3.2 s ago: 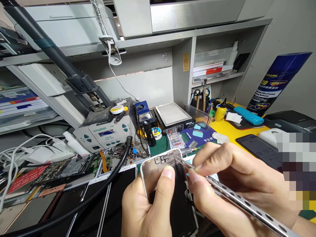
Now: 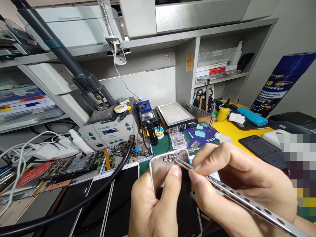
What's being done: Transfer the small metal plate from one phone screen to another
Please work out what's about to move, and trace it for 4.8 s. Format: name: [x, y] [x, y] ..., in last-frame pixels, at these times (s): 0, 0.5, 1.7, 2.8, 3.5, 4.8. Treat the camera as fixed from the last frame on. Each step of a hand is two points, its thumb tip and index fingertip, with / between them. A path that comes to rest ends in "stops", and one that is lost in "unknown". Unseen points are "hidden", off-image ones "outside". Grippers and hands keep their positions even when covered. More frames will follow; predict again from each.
perforated steel tweezers: [238, 198] [237, 198] [235, 198] [235, 169] [222, 178] [224, 170]
left hand: [183, 162]/[183, 157] [180, 164]/[183, 160] [180, 164]/[183, 165] [168, 160]/[171, 160] [167, 157]/[169, 159] [169, 158]/[172, 158]
right hand: [197, 173]/[203, 186] [195, 172]/[201, 183] [197, 175]/[202, 185] [186, 161]/[190, 162] [186, 169]/[183, 174] [184, 180]/[182, 171]

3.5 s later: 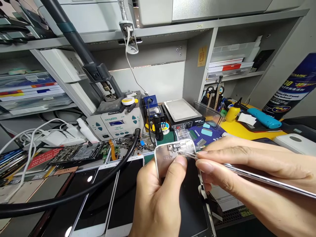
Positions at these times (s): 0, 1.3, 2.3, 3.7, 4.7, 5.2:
perforated steel tweezers: [247, 174] [250, 167] [249, 169] [251, 169] [256, 172] [257, 167]
left hand: [178, 151]/[178, 153] [181, 151]/[181, 152] [183, 153]/[182, 155] [183, 155]/[181, 155] [185, 157]/[180, 155] [187, 156]/[184, 155]
right hand: [201, 163]/[201, 168] [199, 174]/[199, 164] [204, 167]/[204, 171] [203, 166]/[209, 176] [205, 164]/[208, 175] [202, 164]/[206, 170]

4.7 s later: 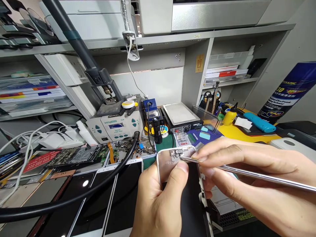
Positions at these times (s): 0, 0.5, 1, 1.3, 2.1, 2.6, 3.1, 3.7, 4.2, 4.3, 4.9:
perforated steel tweezers: [248, 174] [249, 169] [249, 174] [249, 176] [251, 173] [252, 178] [252, 180] [251, 176] stops
left hand: [183, 160]/[179, 158] [185, 159]/[182, 158] [181, 155]/[184, 156] [183, 156]/[187, 158] [183, 155]/[196, 172] [187, 158]/[204, 163] [187, 159]/[200, 162] [185, 158]/[202, 162] [185, 160]/[198, 163] [184, 161]/[198, 165] [188, 161]/[199, 160]
right hand: [202, 167]/[204, 177] [199, 166]/[203, 172] [204, 167]/[212, 171] [203, 166]/[209, 172] [209, 169]/[217, 178] [209, 170]/[215, 180] [207, 170]/[214, 180] [207, 169]/[213, 175] [207, 170]/[214, 179] [208, 172]/[213, 179] [206, 168]/[212, 177]

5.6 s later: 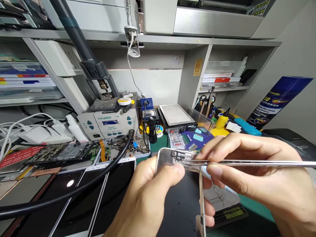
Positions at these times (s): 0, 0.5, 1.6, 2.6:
white-framed phone screen assembly: [180, 196] [182, 196] [181, 196] [169, 193]
perforated steel tweezers: [248, 163] [248, 165] [248, 164] [252, 136]
left hand: [181, 157]/[197, 169] [184, 162]/[206, 186] [183, 163]/[199, 173] [172, 154]/[184, 164]
right hand: [205, 171]/[215, 167] [206, 177]/[218, 173] [201, 168]/[214, 172] [214, 137]/[209, 144]

